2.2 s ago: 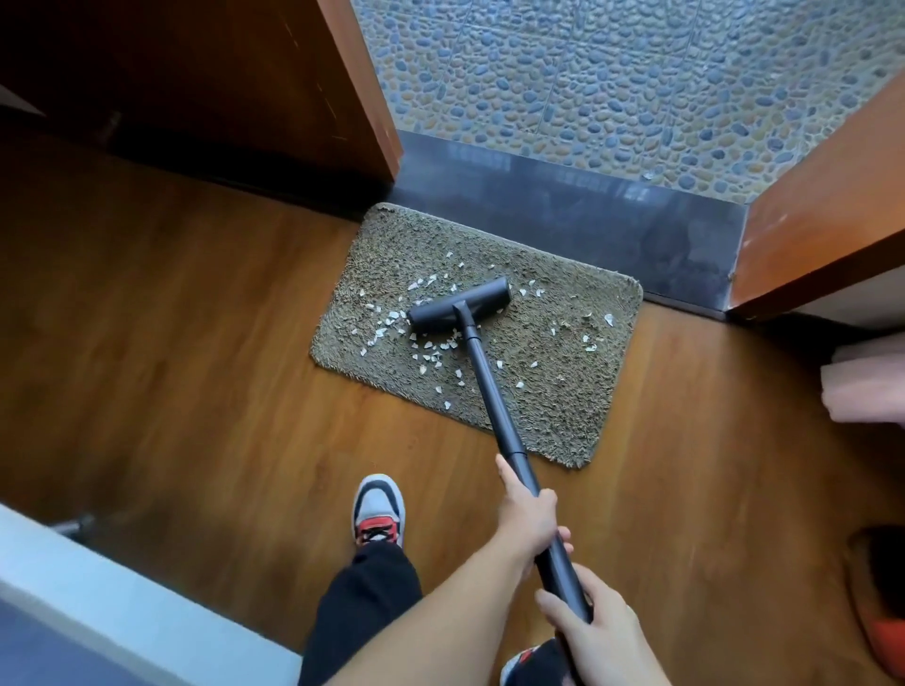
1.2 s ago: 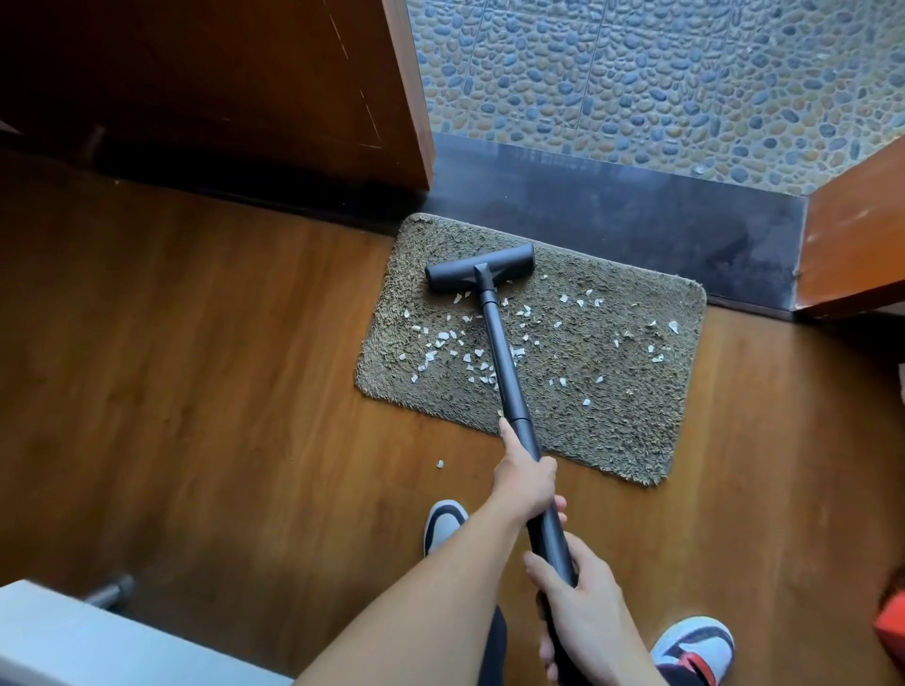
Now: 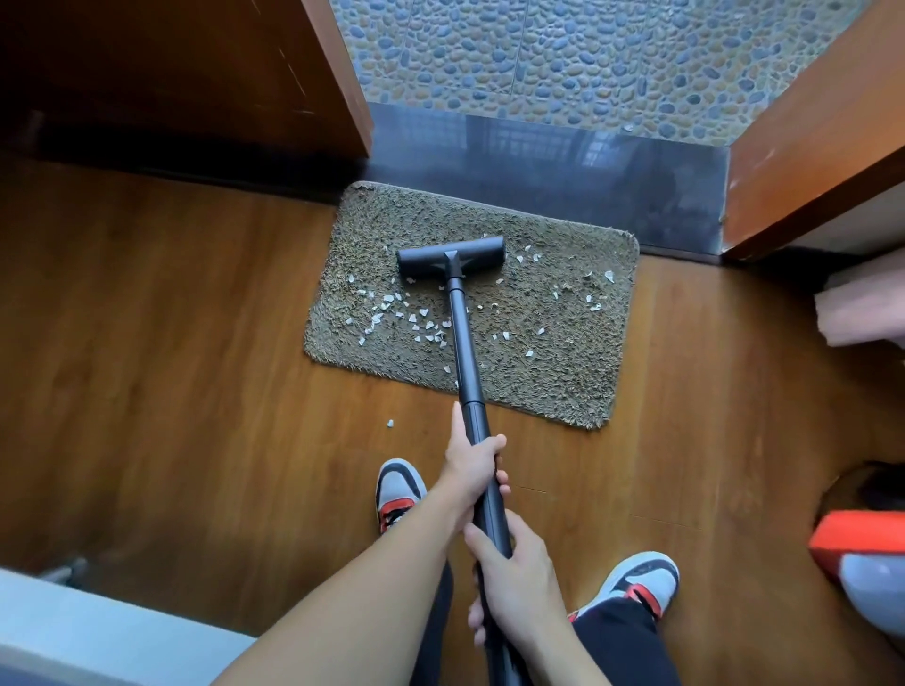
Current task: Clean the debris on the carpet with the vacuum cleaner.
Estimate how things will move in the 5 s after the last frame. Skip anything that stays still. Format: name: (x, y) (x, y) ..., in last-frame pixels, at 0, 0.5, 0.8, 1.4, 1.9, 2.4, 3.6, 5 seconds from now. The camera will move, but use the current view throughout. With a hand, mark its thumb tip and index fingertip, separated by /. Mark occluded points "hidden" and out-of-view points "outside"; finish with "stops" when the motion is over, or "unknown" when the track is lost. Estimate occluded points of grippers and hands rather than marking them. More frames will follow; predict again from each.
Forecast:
black vacuum cleaner wand with floor nozzle: (471, 390) (441, 340) (453, 378) (452, 418) (410, 333) (428, 363) (426, 381) (477, 376)
left hand: (500, 445)/(461, 400) (472, 384)/(435, 353) (485, 438)/(449, 396) (487, 482)/(446, 440) (447, 378)/(410, 347) (475, 405)/(430, 377) (473, 438)/(428, 403) (546, 412)/(487, 393)
right hand: (474, 524)/(470, 529) (442, 441)/(444, 460) (462, 501)/(457, 512) (469, 560)/(469, 553) (420, 430)/(424, 450) (468, 467)/(474, 491) (458, 516)/(461, 525) (563, 482)/(573, 498)

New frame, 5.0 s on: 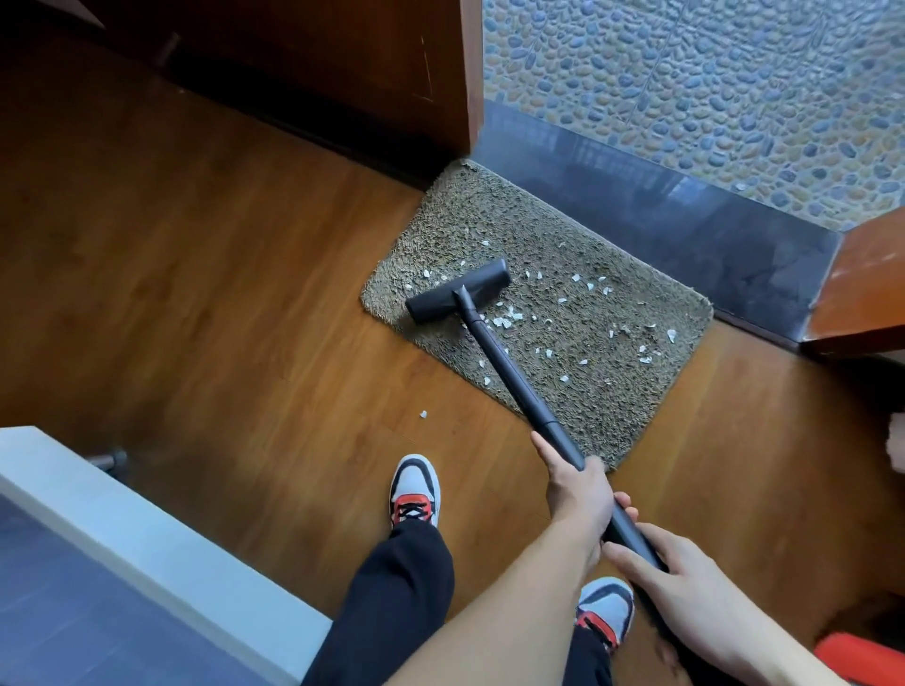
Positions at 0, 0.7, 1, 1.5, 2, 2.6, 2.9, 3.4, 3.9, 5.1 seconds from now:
black vacuum cleaner wand with floor nozzle: (537, 413) (559, 432) (568, 440) (584, 454) (538, 397) (607, 449) (634, 460) (567, 406) (490, 358) (595, 468)

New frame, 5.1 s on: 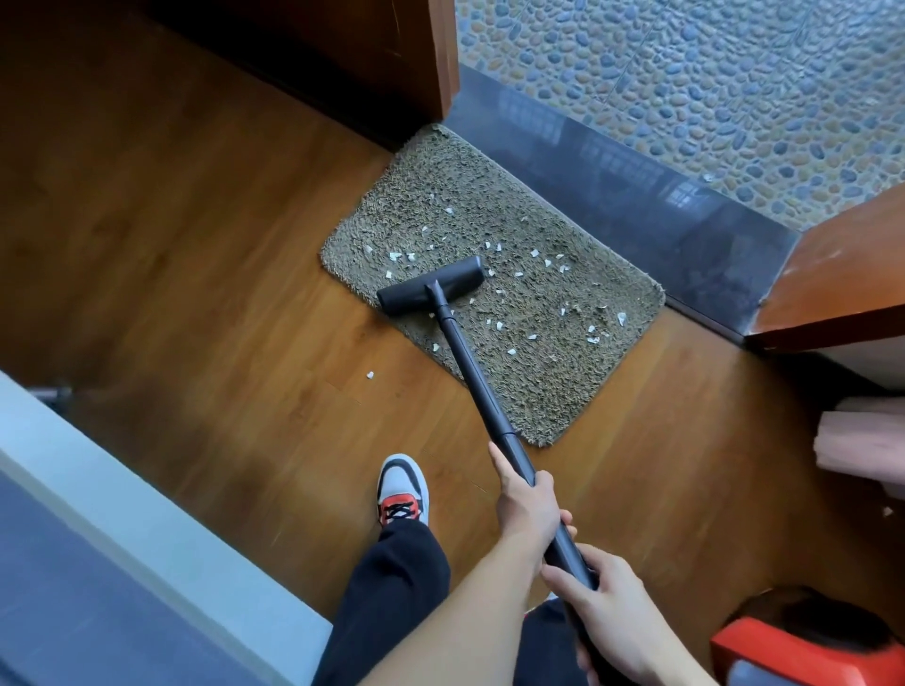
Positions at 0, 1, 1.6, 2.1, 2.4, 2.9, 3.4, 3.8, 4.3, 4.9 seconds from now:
black vacuum cleaner wand with floor nozzle: (495, 419) (412, 337) (487, 402) (428, 347) (411, 320) (442, 370) (447, 368) (408, 312) (416, 329) (444, 383)
left hand: (540, 477)/(492, 440) (454, 382)/(414, 357) (531, 457)/(484, 423) (468, 393)/(428, 368) (446, 357)/(409, 336) (489, 421)/(444, 394) (489, 414)/(443, 390) (447, 350)/(407, 331) (459, 376)/(415, 355) (492, 438)/(444, 406)
right hand: (543, 569)/(553, 585) (442, 452)/(457, 464) (532, 544)/(544, 561) (455, 467)/(470, 481) (431, 423)/(448, 436) (487, 496)/(506, 514) (487, 493)/(507, 509) (432, 415)/(452, 428) (448, 439)/(466, 457) (487, 523)/(506, 544)

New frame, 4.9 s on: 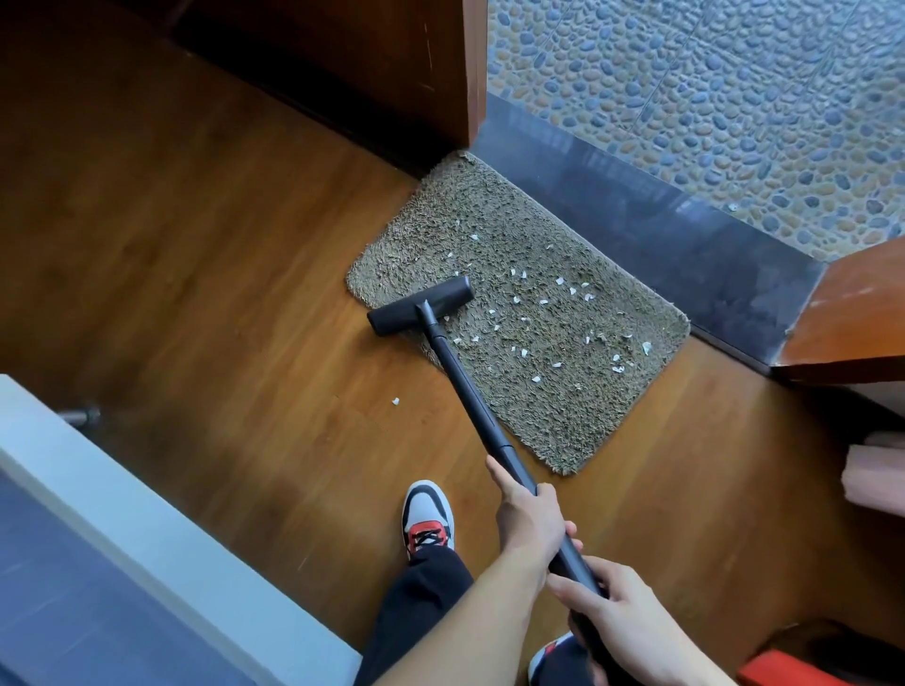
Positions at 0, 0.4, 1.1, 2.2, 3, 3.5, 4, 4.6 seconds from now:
black vacuum cleaner wand with floor nozzle: (492, 434) (515, 386) (508, 365) (627, 478) (593, 400) (660, 479) (704, 485) (660, 394)
left hand: (539, 490)/(487, 453) (549, 437)/(503, 402) (535, 413)/(494, 379) (652, 539)/(598, 486) (620, 460)/(575, 414) (691, 551)/(633, 489) (728, 557)/(671, 491) (672, 443)/(628, 397)
right hand: (544, 586)/(565, 609) (547, 515)/(561, 538) (526, 479)/(536, 500) (670, 643)/(671, 662) (617, 538)/(621, 552) (698, 650)/(706, 671) (748, 654)/(751, 679) (688, 519)/(701, 540)

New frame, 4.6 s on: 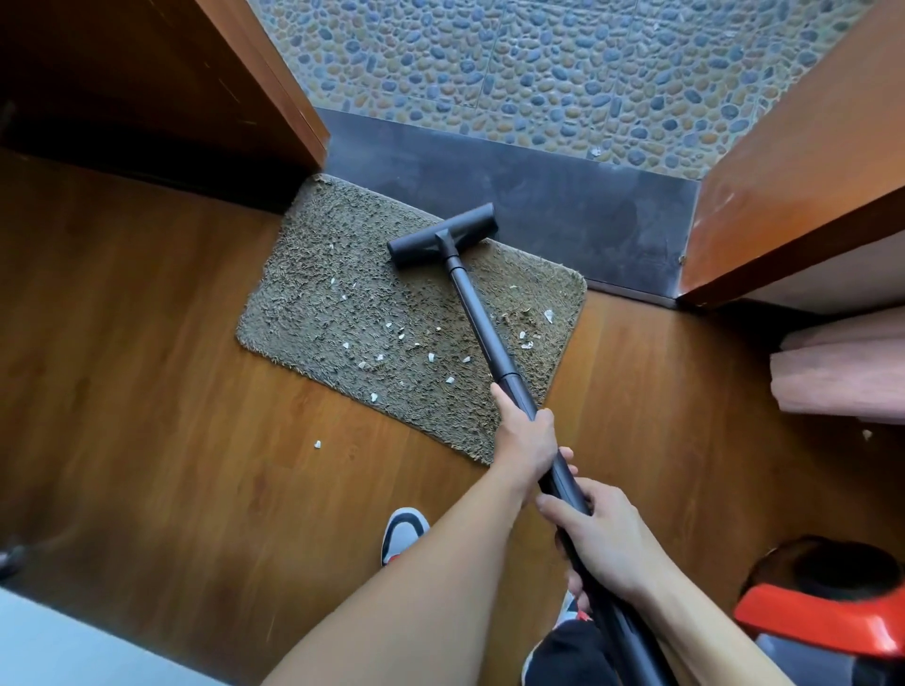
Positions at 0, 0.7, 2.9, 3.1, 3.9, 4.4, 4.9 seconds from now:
black vacuum cleaner wand with floor nozzle: (505, 372) (521, 459) hidden hidden (556, 457) (543, 565) (547, 559)
left hand: (541, 416)/(495, 380) (574, 526)/(515, 472) unknown
right hand: (541, 501)/(559, 521) (574, 644)/(585, 672) unknown

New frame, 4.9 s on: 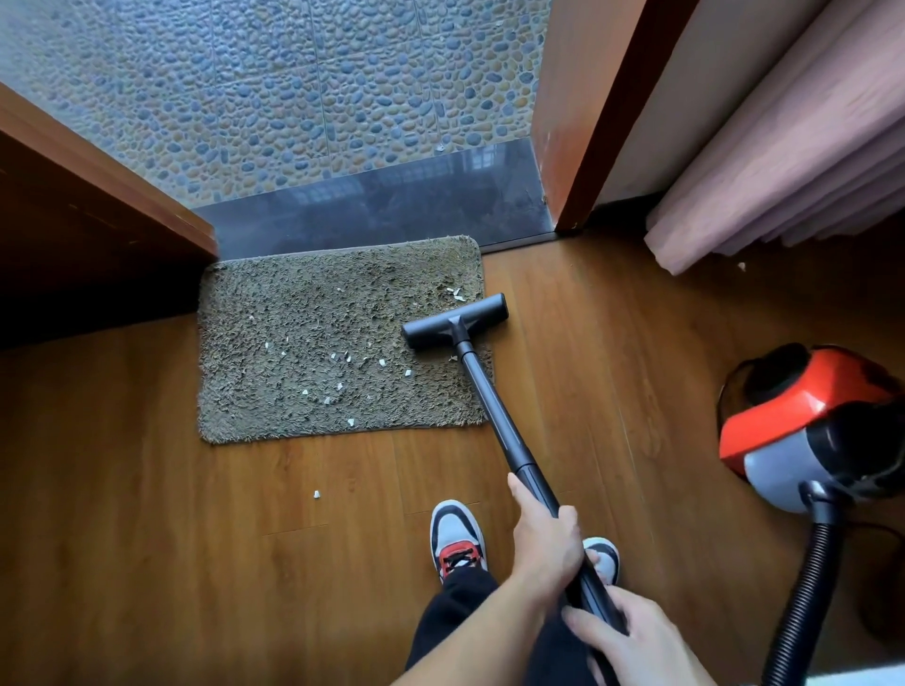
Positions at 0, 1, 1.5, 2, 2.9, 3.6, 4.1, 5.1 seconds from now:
black vacuum cleaner wand with floor nozzle: (515, 448) (486, 361) (510, 433) (514, 488) (490, 380) (500, 462) (472, 417) (452, 433)
left hand: (564, 511)/(506, 473) (530, 413)/(480, 384) (562, 493)/(504, 456) (566, 553)/(512, 509) (533, 421)/(486, 395) (553, 521)/(498, 485) (518, 461)/(477, 431) (515, 442)/(463, 449)
right hand: (557, 608)/(558, 596) (524, 480)/(538, 502) (554, 593)/(560, 609) (561, 666)/(563, 650) (526, 497)/(541, 519) (544, 639)/(544, 636) (524, 549)/(534, 562) (563, 502)/(575, 504)

